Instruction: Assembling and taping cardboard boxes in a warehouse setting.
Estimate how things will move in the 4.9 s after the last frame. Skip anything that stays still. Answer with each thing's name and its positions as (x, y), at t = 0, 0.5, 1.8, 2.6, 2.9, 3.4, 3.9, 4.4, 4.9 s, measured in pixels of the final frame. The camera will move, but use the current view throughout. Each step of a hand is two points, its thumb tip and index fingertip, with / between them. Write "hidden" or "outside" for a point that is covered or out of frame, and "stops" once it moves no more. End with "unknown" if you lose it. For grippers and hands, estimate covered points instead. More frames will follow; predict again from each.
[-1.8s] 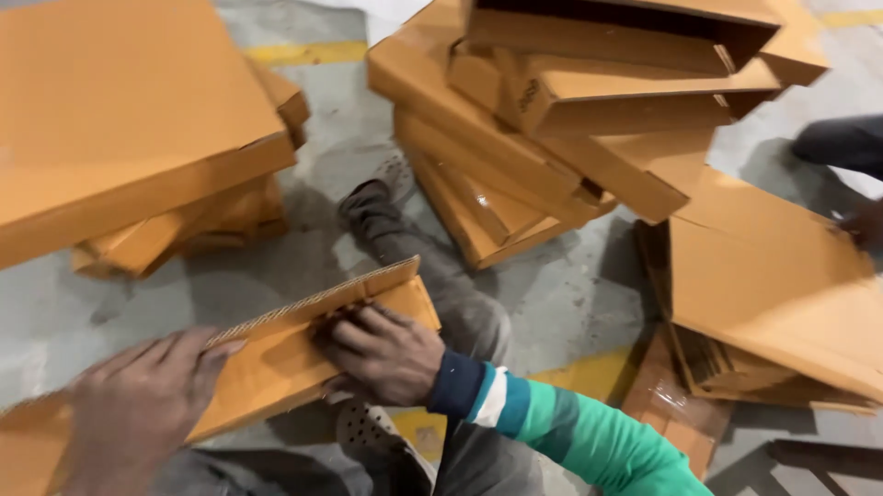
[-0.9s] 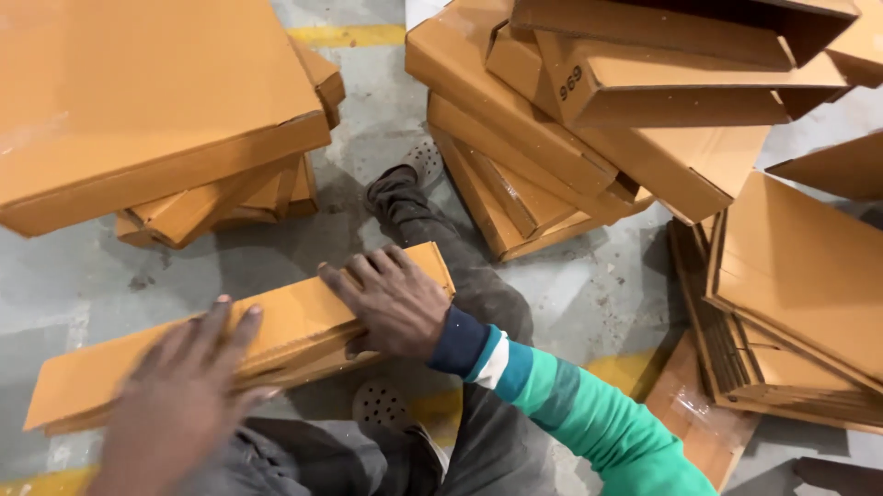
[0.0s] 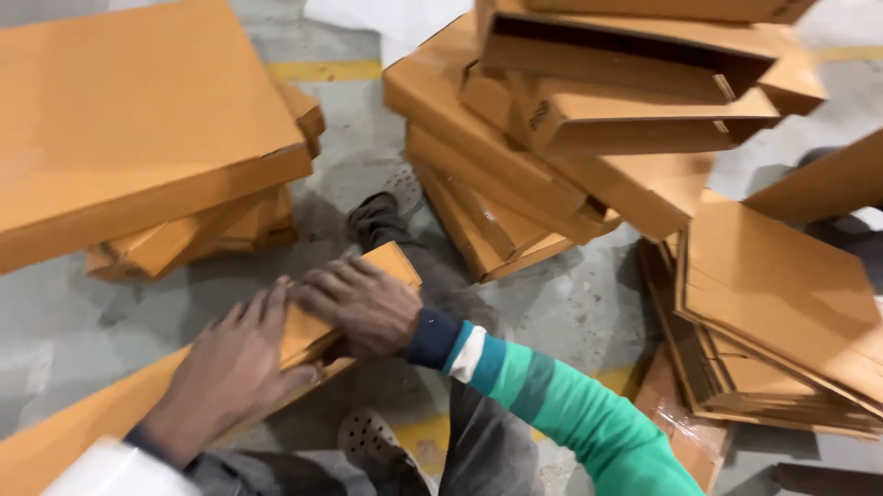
flat brown cardboard box: (193, 386) (206, 391) (263, 373) (274, 351) stops
roll of clear tape: (117, 473) (154, 482) (279, 267) (307, 186) (299, 176) (342, 160) (340, 180) (342, 175) (343, 170)
left hand: (315, 370)/(280, 274) (325, 369)/(301, 283) (314, 144)/(317, 152) (345, 161)/(359, 172) (307, 146)/(323, 116) (287, 140)/(305, 153) (315, 145)/(327, 148) (310, 151)/(316, 150) (313, 158)/(318, 150)
right hand: (327, 365)/(289, 292) (409, 210)/(365, 185) (366, 358)/(327, 271) (315, 199)/(337, 171) (312, 220)/(333, 166) (329, 185)/(352, 146) (324, 193)/(341, 159) (328, 192)/(348, 158) (331, 192)/(349, 156)

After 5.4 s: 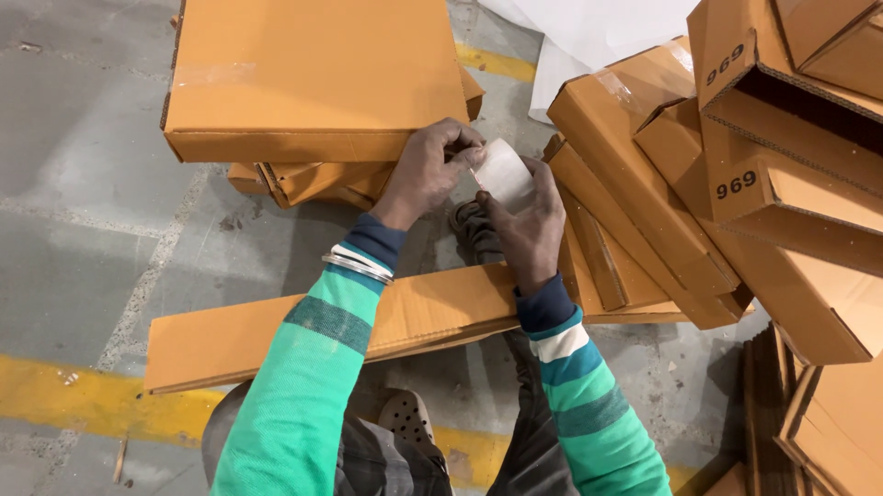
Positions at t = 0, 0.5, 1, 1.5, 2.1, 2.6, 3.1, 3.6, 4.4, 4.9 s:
roll of clear tape: (502, 175) (501, 174) (504, 175) (494, 182) (496, 181) (496, 181) (493, 182) (491, 181) (493, 348) (490, 349)
left hand: (485, 155)/(478, 150) (477, 147)/(465, 144) (474, 162)/(479, 150) (466, 170)/(466, 160) (469, 169)/(455, 164) (486, 161)/(481, 151) (485, 152)/(476, 147) (489, 155)/(487, 151) (466, 208)/(448, 214) (467, 225)/(447, 215)
right hand: (481, 195)/(514, 163) (482, 196)/(515, 162) (482, 196)/(518, 163) (476, 207)/(501, 166) (479, 202)/(508, 164) (483, 197)/(508, 164) (475, 199)/(507, 169) (465, 197)/(501, 165) (502, 358)/(483, 333) (485, 363)/(477, 354)

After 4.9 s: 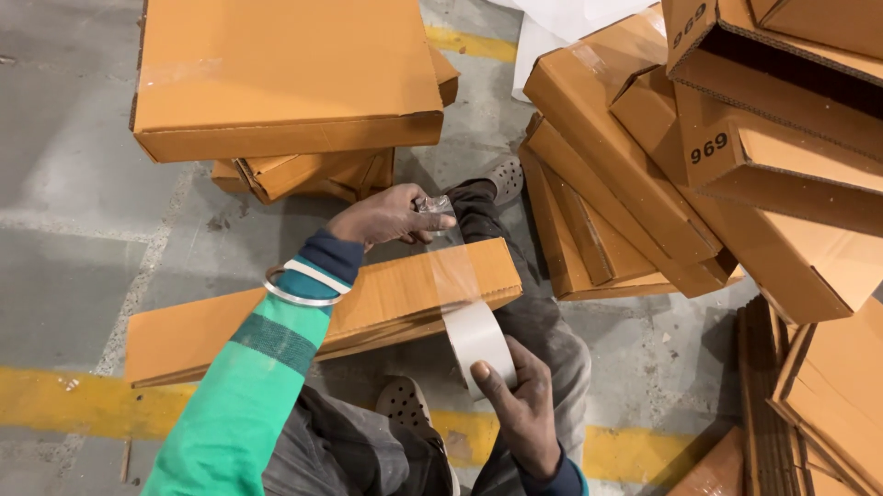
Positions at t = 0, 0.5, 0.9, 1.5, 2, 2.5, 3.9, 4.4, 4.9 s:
roll of clear tape: (479, 349) (472, 349) (462, 356) (460, 353) (458, 353) (465, 356) (455, 357) (461, 350) hidden
left hand: (450, 223)/(432, 214) (442, 208)/(427, 211) (441, 212)/(425, 211) (440, 239)/(413, 233) (438, 242)/(402, 243) (457, 279)/(456, 253) (414, 319)/(385, 232) (455, 326)/(466, 303) (460, 318)/(457, 314)
right hand: (473, 364)/(467, 354) (469, 372)/(466, 362) (460, 385)/(457, 374) (460, 381)/(456, 368) (455, 384)/(451, 366) (466, 385)/(461, 356) (449, 354)/(448, 355) (447, 334)/(444, 317) (441, 328)/(447, 311)

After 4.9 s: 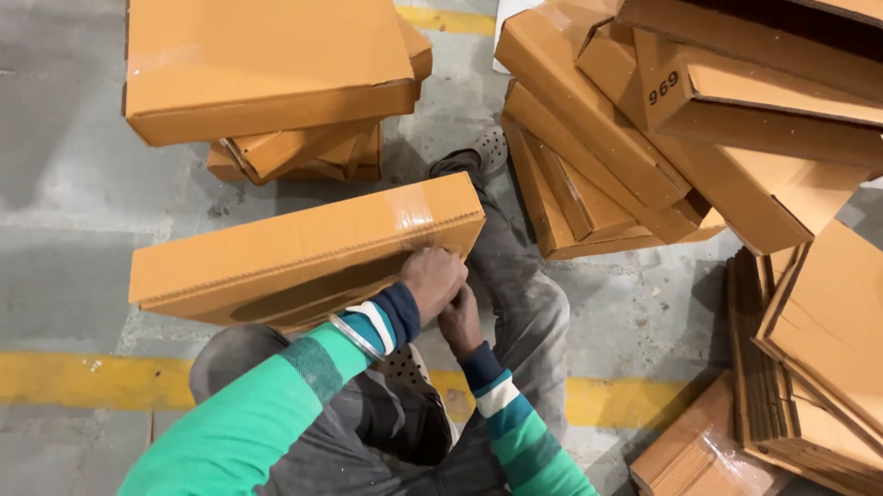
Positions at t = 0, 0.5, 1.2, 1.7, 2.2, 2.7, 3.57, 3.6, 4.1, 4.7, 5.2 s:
flat brown cardboard box: (315, 259) (312, 260) (317, 264) (309, 263) (312, 274) (314, 274) (390, 210) stops
roll of clear tape: hidden hidden (426, 150) (455, 152) (424, 276) (433, 308) (477, 316) (477, 315) (437, 289) (402, 267) (376, 255)
left hand: (448, 277)/(445, 273) (455, 275)/(448, 277) (451, 270)/(451, 271) (426, 226)/(412, 218) (436, 214)/(398, 217) (409, 234)/(383, 191) (411, 201)/(365, 131) (410, 205)/(364, 134) (431, 273)/(411, 224) (289, 234)/(294, 244) (272, 252)/(288, 266)
right hand: (433, 290)/(438, 275) (440, 285)/(437, 282) (383, 179)/(389, 174) (466, 185)/(458, 158) (408, 277)/(433, 268) (436, 304)/(452, 285) (473, 318)/(485, 296) (474, 318)/(486, 295) (447, 298)/(440, 257) (393, 266)/(383, 227) (387, 247)/(381, 231)

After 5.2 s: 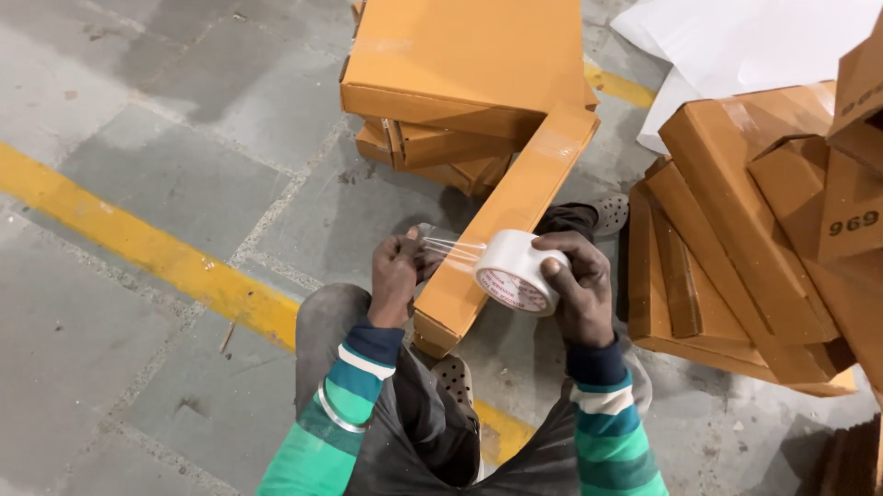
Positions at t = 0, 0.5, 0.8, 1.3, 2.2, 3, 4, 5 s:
flat brown cardboard box: (508, 227) (502, 221) (514, 220) (517, 213) (509, 219) (496, 211) (490, 204) (494, 202)
roll of clear tape: (521, 271) (519, 272) (530, 270) (535, 271) (517, 290) (532, 307) hidden (483, 290)
left hand: (414, 229)/(421, 247) (439, 245)/(445, 258) (443, 253)/(458, 230) (463, 254)/(463, 249) (475, 320)/(422, 229) (521, 325)/(513, 286) (512, 288)/(509, 289) (465, 236)/(457, 250)
right hand: (539, 268)/(533, 252) (560, 266)/(549, 251) (571, 266)/(561, 249) (583, 264)/(570, 250) (534, 280)/(537, 283) (528, 302)/(526, 275) (501, 307)/(508, 300) (489, 278)/(495, 274)

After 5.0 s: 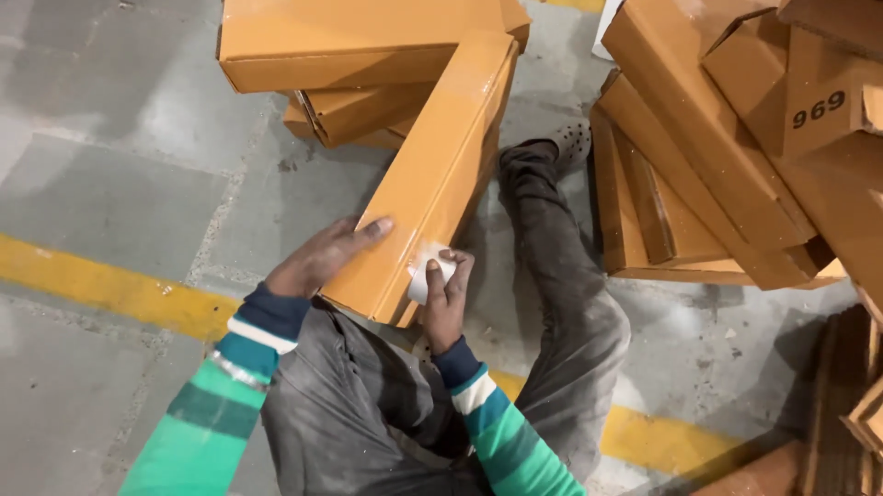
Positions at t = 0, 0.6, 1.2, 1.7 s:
flat brown cardboard box: (428, 179) (420, 185) (441, 187) outside
roll of clear tape: (430, 276) (419, 276) (485, 323) (508, 352)
left hand: (389, 227)/(392, 240) (380, 223)/(364, 233) (397, 274)/(352, 177) outside
right hand: (434, 263)/(442, 256) (421, 264)/(433, 252) (488, 311)/(492, 298) (515, 343)/(518, 326)

